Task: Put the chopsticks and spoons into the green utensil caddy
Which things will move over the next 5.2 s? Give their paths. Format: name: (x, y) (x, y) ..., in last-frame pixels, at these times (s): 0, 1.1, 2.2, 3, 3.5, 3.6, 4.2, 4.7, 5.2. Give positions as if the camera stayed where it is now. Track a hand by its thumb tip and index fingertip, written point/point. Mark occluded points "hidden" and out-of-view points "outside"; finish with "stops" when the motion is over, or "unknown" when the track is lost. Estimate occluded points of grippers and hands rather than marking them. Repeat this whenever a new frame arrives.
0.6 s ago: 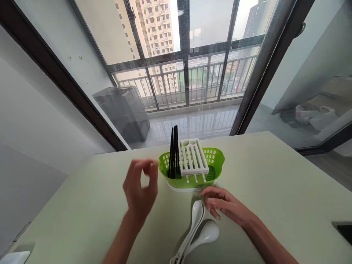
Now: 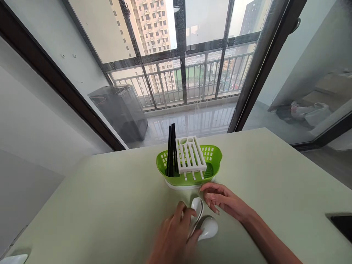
white spoon: (205, 232) (195, 222) (172, 173) (173, 178) stops
white spoon: (196, 209) (196, 209) (196, 209) (196, 209) (180, 215) (155, 209) (129, 178) (154, 169) (161, 174)
left hand: (196, 232)/(196, 218) (184, 239)/(183, 242) (173, 175)/(178, 168) (183, 223)/(183, 207) (174, 218)/(175, 220) (156, 212)/(157, 207) (130, 173)/(130, 170) (153, 171)/(157, 167) (155, 177)/(162, 170)

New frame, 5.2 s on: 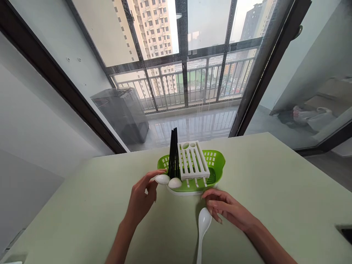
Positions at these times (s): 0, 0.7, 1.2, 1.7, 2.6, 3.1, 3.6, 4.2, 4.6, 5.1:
white spoon: (202, 230) (202, 230) (186, 230) (112, 151) (150, 161) (158, 166) (158, 170) stops
green utensil caddy: (191, 171) (191, 171) (191, 171) (191, 171) (191, 171) (191, 171) (191, 171) (191, 171) (194, 171) (211, 162)
left hand: (156, 181)/(163, 175) (203, 227)/(197, 213) (186, 227)/(180, 242) (119, 154)/(112, 150) (144, 164)/(149, 158) (157, 166)/(160, 165) (154, 172)/(161, 166) (149, 176)/(149, 173) (154, 179)/(155, 175) (155, 179)/(156, 177)
right hand: (212, 203)/(204, 199) (212, 197)/(205, 193) (213, 194)/(207, 191) (213, 197)/(207, 194) (212, 198)/(206, 195) (212, 197)/(206, 195) (212, 198)/(207, 195) (226, 187)/(221, 183) (215, 192)/(218, 187) (233, 178)/(237, 173)

